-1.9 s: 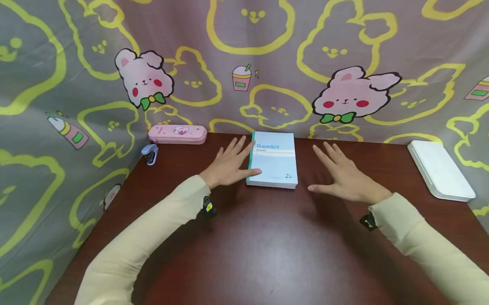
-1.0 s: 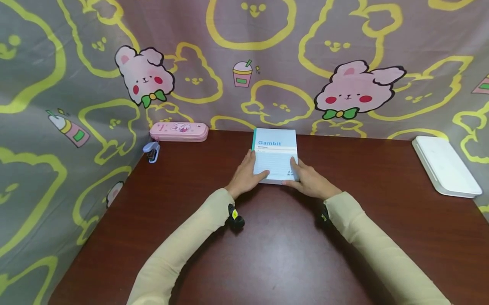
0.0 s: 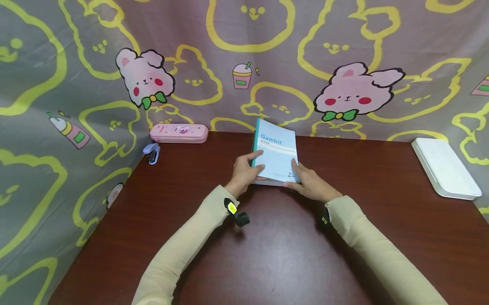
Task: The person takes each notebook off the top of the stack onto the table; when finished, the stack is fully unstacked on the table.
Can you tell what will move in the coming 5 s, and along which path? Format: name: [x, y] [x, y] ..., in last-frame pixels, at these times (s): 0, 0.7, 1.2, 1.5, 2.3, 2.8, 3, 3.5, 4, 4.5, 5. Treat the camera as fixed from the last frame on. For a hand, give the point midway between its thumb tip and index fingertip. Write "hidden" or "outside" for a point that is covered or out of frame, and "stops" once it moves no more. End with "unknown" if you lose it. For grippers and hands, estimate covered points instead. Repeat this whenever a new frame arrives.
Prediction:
blue Gambit notebook: [275, 150] [226, 141] [226, 146] [227, 151] [227, 158] stops
beige Gambit notebook: hidden [274, 155] [274, 155] [274, 155] [274, 155] [274, 155] [274, 155] [274, 155] [275, 156] [277, 154] [297, 146]
left hand: [263, 157] [208, 151] [207, 154] [208, 158] [214, 164] [262, 168] [263, 168] [262, 168] stops

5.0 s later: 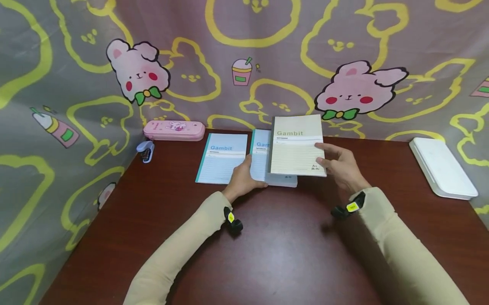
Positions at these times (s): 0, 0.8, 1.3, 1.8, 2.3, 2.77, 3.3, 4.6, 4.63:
beige Gambit notebook: [298, 146] [343, 146] [330, 160] [325, 164] stops
blue Gambit notebook: [272, 157] [272, 157] [272, 157] [272, 157] [272, 157] [272, 157] [274, 155] [289, 150] [291, 150]
right hand: [317, 152] [365, 154] [350, 166] [342, 172] [342, 175] [314, 161] [287, 161] [310, 154] [313, 154]

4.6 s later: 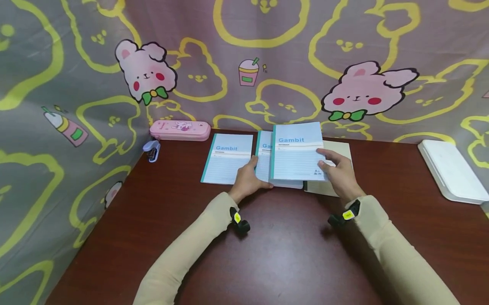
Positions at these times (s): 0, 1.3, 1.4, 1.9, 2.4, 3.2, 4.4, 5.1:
blue Gambit notebook: [297, 151] [400, 165] [398, 167] [388, 173] stops
blue Gambit notebook: [278, 158] [278, 158] [278, 158] [278, 158] [278, 158] [278, 158] [280, 155] [238, 163]
right hand: [319, 155] [424, 172] [423, 173] [413, 181] [398, 176] [289, 176] stops

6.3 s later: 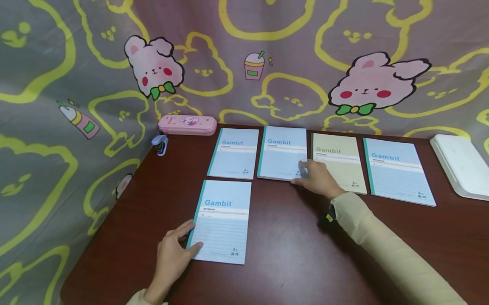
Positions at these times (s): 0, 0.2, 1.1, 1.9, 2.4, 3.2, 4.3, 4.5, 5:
blue Gambit notebook: [283, 152] [283, 152] [283, 152] [283, 152] [284, 152] [285, 152] [308, 210] [300, 228] [285, 229]
left hand: [198, 233] [202, 214] [274, 160] unknown
right hand: [296, 172] [296, 172] [296, 173] [296, 168] [297, 168] [301, 158] [334, 221] [326, 238] [306, 243]

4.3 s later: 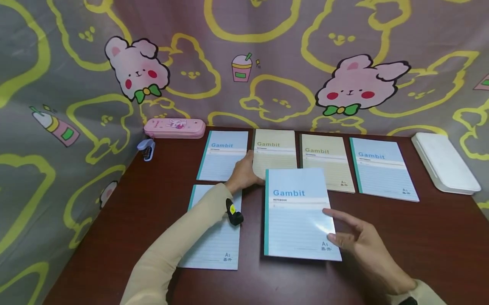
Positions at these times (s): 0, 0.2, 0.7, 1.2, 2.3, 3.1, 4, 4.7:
blue Gambit notebook: [300, 211] [292, 230] [277, 231] stops
beige Gambit notebook: [274, 154] [274, 154] [274, 154] [274, 154] [274, 154] [275, 154] [279, 148] [319, 161]
right hand: [325, 222] [318, 239] [297, 244] [293, 235] [284, 168] [287, 163] [296, 153] [339, 170]

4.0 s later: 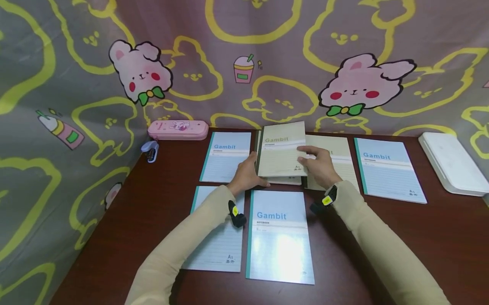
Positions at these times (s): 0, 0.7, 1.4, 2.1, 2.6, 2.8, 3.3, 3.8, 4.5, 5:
beige Gambit notebook: [282, 149] [322, 162] [357, 242] [351, 243] stops
beige Gambit notebook: hidden [278, 156] [278, 156] [278, 156] [278, 156] [278, 156] [278, 155] [279, 155] [296, 153] [359, 187]
right hand: [299, 154] [343, 171] [382, 256] [369, 233] [312, 173] [291, 169] [289, 167] [293, 159] [316, 160] [387, 202]

